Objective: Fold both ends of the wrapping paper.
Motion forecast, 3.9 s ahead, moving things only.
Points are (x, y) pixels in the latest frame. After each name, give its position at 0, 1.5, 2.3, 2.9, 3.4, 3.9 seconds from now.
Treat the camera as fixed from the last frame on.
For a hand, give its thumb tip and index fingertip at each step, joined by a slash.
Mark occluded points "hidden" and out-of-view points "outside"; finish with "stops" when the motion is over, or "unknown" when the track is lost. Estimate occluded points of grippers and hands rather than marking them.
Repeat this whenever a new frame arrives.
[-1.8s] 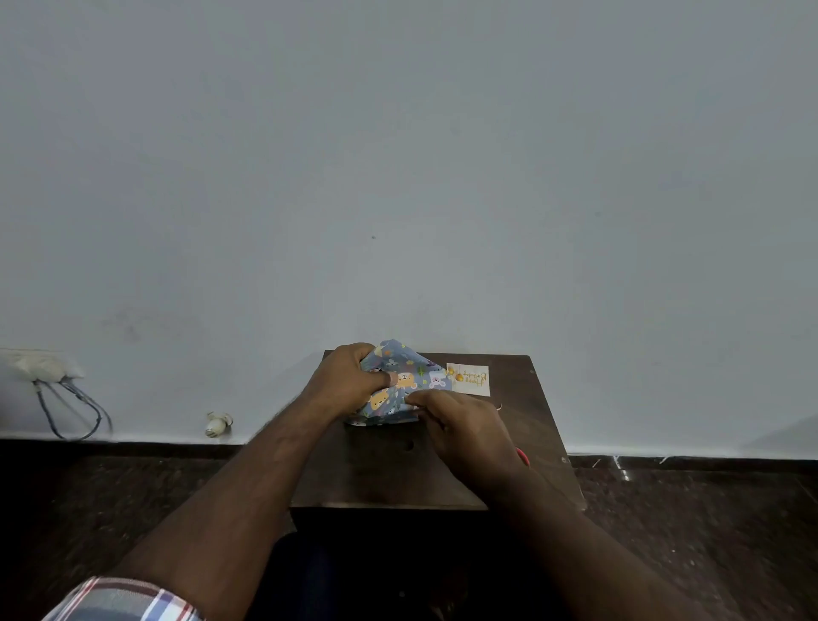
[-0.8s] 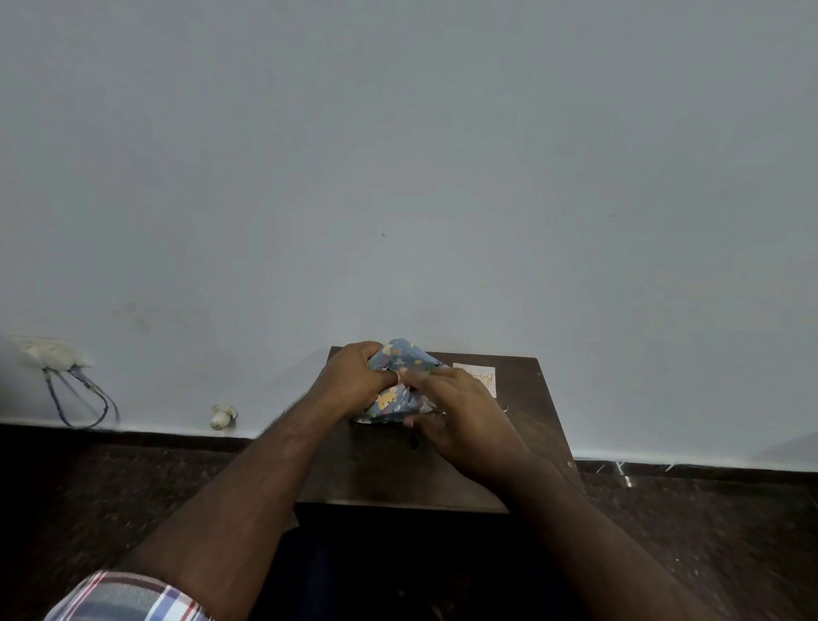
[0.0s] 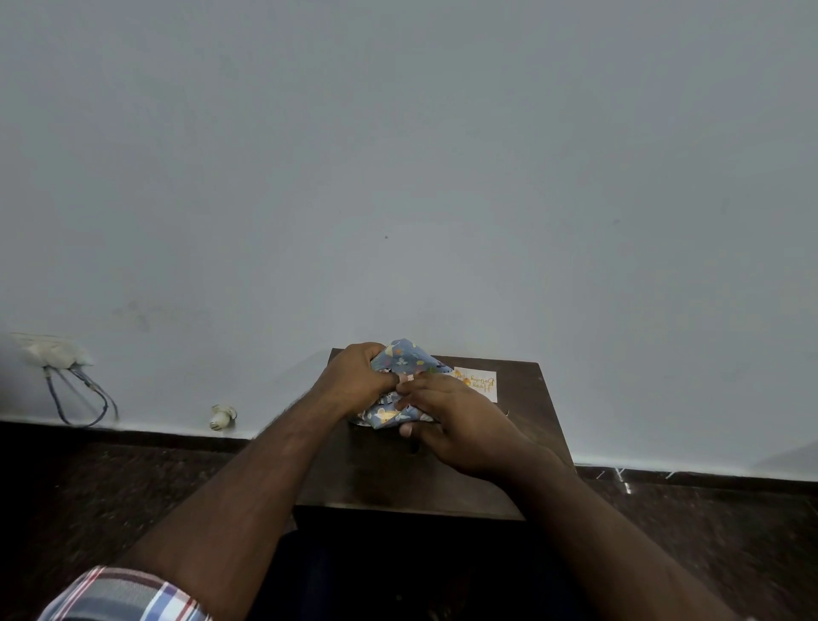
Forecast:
left hand: (399, 379)/(394, 374) (373, 401)/(373, 393) (379, 400)/(376, 388) (394, 384)/(394, 360) (378, 384)/(390, 371) (389, 379)/(391, 360)
right hand: (403, 425)/(397, 391) (409, 394)/(398, 365) (443, 383)/(424, 364) (432, 375)/(427, 369) (431, 381)/(425, 373) (425, 375)/(421, 367)

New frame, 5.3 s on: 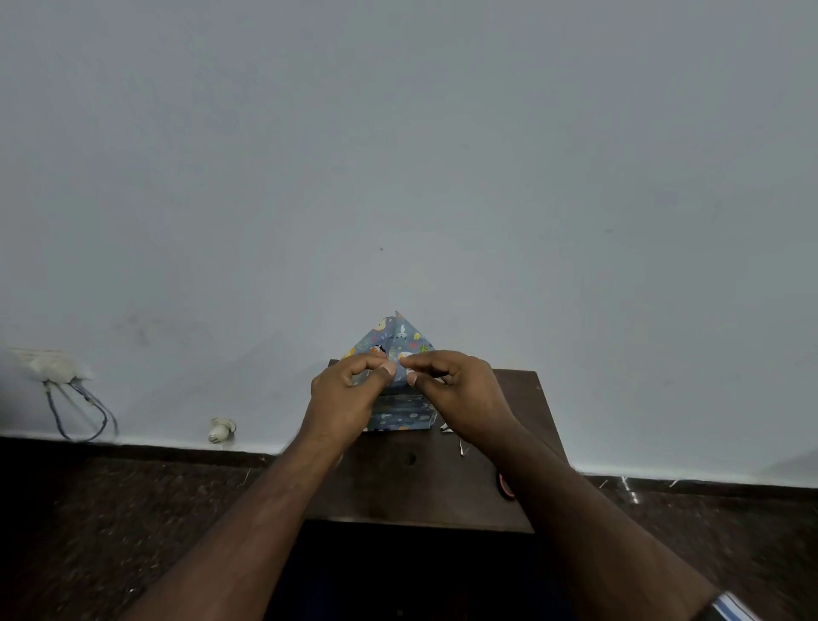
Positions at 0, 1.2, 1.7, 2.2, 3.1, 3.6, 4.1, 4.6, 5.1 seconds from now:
left hand: (388, 364)/(395, 367) (391, 371)/(393, 367) (396, 379)/(395, 365) (394, 382)/(401, 365) (384, 384)/(392, 382) (382, 375)/(387, 368) (378, 382)/(383, 371) (381, 399)/(386, 374) (377, 397)/(379, 371)
right hand: (412, 374)/(404, 357) (414, 371)/(404, 365) (409, 384)/(401, 371) (411, 384)/(402, 380) (410, 383)/(407, 382) (405, 379)/(406, 376) (408, 379)/(403, 379) (407, 377)/(403, 380) (412, 401)/(410, 388)

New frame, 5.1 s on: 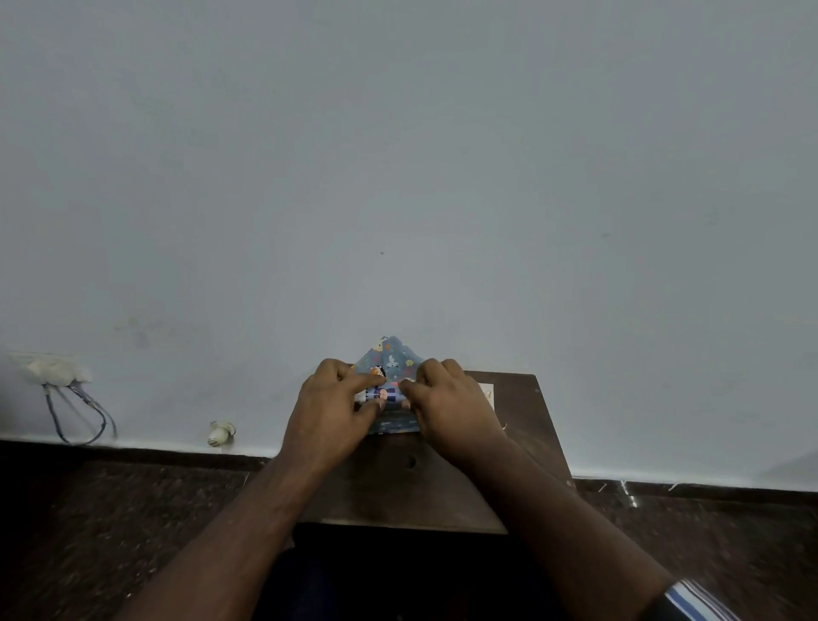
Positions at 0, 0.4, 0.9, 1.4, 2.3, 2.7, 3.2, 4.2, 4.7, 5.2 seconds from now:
box wrapped in blue animal-print paper: (390, 391) (390, 389) (391, 388) (391, 392) (393, 394) (394, 396) (395, 395) (389, 394) (389, 393) (375, 375)
left hand: (378, 400)/(379, 375) (378, 388)/(365, 359) (375, 382)/(366, 374) (372, 387)/(369, 377) (390, 408)/(382, 362) (368, 401)/(382, 370) (365, 399)/(383, 370) (377, 391)/(380, 361) (380, 388)/(379, 359) (350, 366)/(340, 318)
right hand: (413, 404)/(410, 391) (412, 408)/(410, 388) (415, 389)/(423, 356) (421, 387)/(418, 377) (425, 378)/(412, 371) (425, 378)/(408, 375) (428, 391)/(411, 389) (395, 381)/(396, 354) (397, 384)/(395, 348) (391, 364)/(391, 345)

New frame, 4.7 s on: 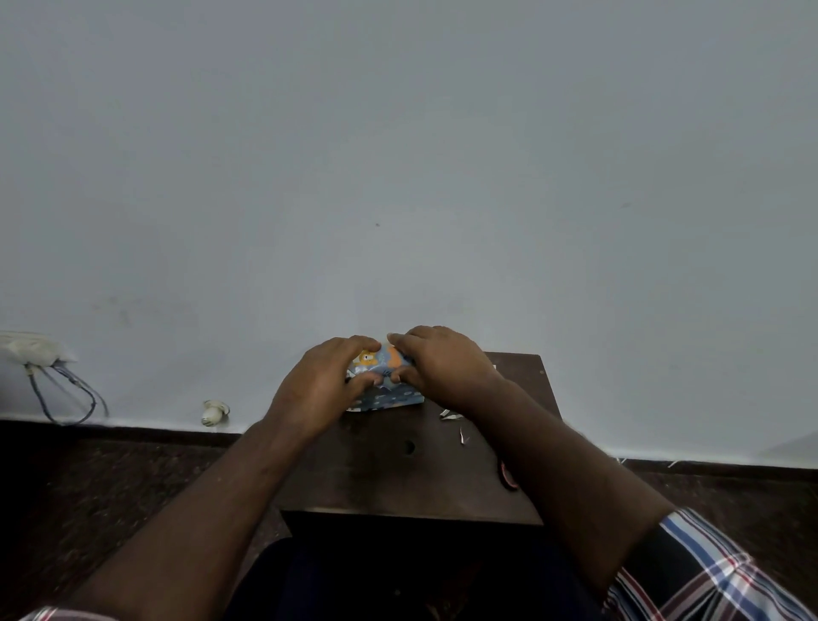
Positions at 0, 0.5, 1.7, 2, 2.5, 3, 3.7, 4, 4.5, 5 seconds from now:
box wrapped in blue animal-print paper: (385, 379) (370, 360) (355, 452) stops
left hand: (375, 374)/(374, 342) (342, 351)/(330, 297) (417, 462)/(418, 423) (417, 462)/(416, 422) (419, 464)/(424, 426) (420, 466)/(429, 427) (420, 465)/(428, 433) (419, 466)/(426, 433) (418, 465)/(426, 435) (415, 460)/(428, 433)
right hand: (394, 370)/(391, 330) (386, 349)/(387, 327) (430, 441)/(439, 449) (429, 442)/(431, 434) (431, 457)/(427, 430) (431, 480)/(434, 440) (449, 458)/(439, 449) (442, 484)/(437, 439) (446, 490)/(443, 457) (445, 491)/(437, 458)

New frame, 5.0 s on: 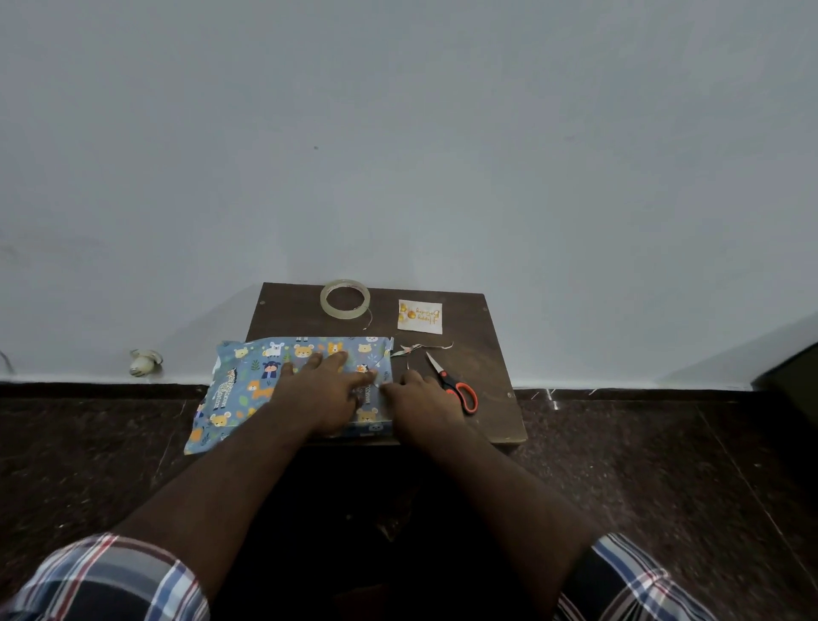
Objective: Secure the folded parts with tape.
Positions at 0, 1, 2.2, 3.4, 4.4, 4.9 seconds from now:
box wrapped in blue animal-print paper: (295, 388) (298, 394) (300, 396) (312, 398) stops
roll of clear tape: (345, 300) (344, 296) (342, 296) (344, 335) (336, 380) (341, 388)
left hand: (362, 392)/(375, 367) (376, 372)/(381, 368) (379, 371)/(381, 366) (362, 348)/(355, 321) (334, 324)/(344, 300) (338, 328)/(344, 312)
right hand: (391, 418)/(383, 389) (362, 318)/(357, 303) (358, 312)/(345, 295) (368, 317)/(374, 294) (351, 314)/(353, 302) (346, 333)/(370, 309)

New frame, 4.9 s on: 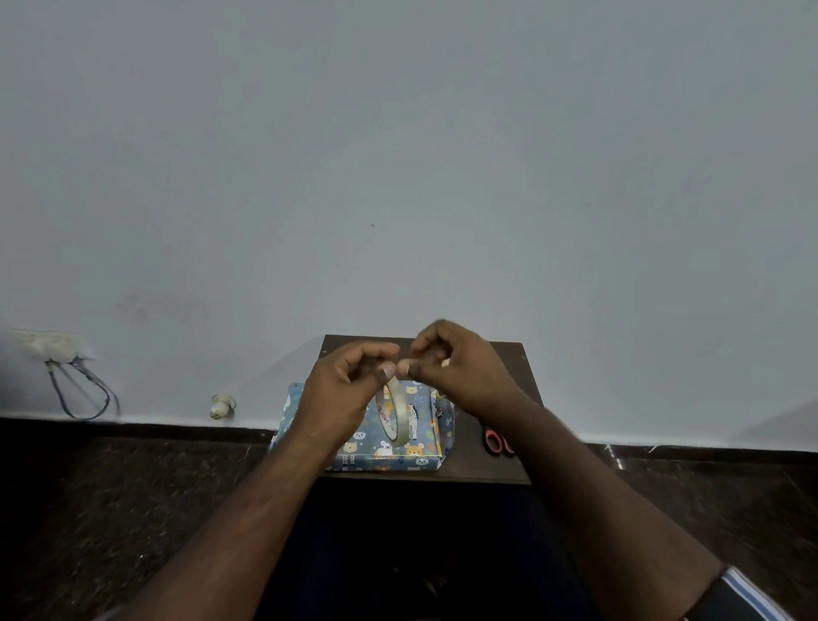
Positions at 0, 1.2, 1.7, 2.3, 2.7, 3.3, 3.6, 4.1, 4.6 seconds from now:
roll of clear tape: (394, 410) (393, 426) (400, 435) (401, 446) (401, 446) (402, 443) (404, 442) (403, 443) (395, 434)
red and black scissors: (493, 434) (493, 434) (487, 417) (478, 393) (437, 384) (425, 395) (425, 393) (426, 392) (491, 411)
left hand: (391, 363)/(396, 351) (389, 375)/(391, 350) (404, 390)/(408, 370) (404, 397)/(407, 378) (400, 399)/(404, 377) (399, 398)/(404, 371) (401, 398)/(403, 371) (403, 399)/(404, 370) (393, 389)/(385, 359)
right hand: (397, 367)/(416, 349) (392, 400)/(394, 382) (491, 424)/(498, 426) (484, 403)/(492, 400) (452, 405)/(453, 387) (455, 415)/(445, 402) (456, 407)/(446, 397) (454, 403)/(446, 395) (506, 427)/(516, 430)

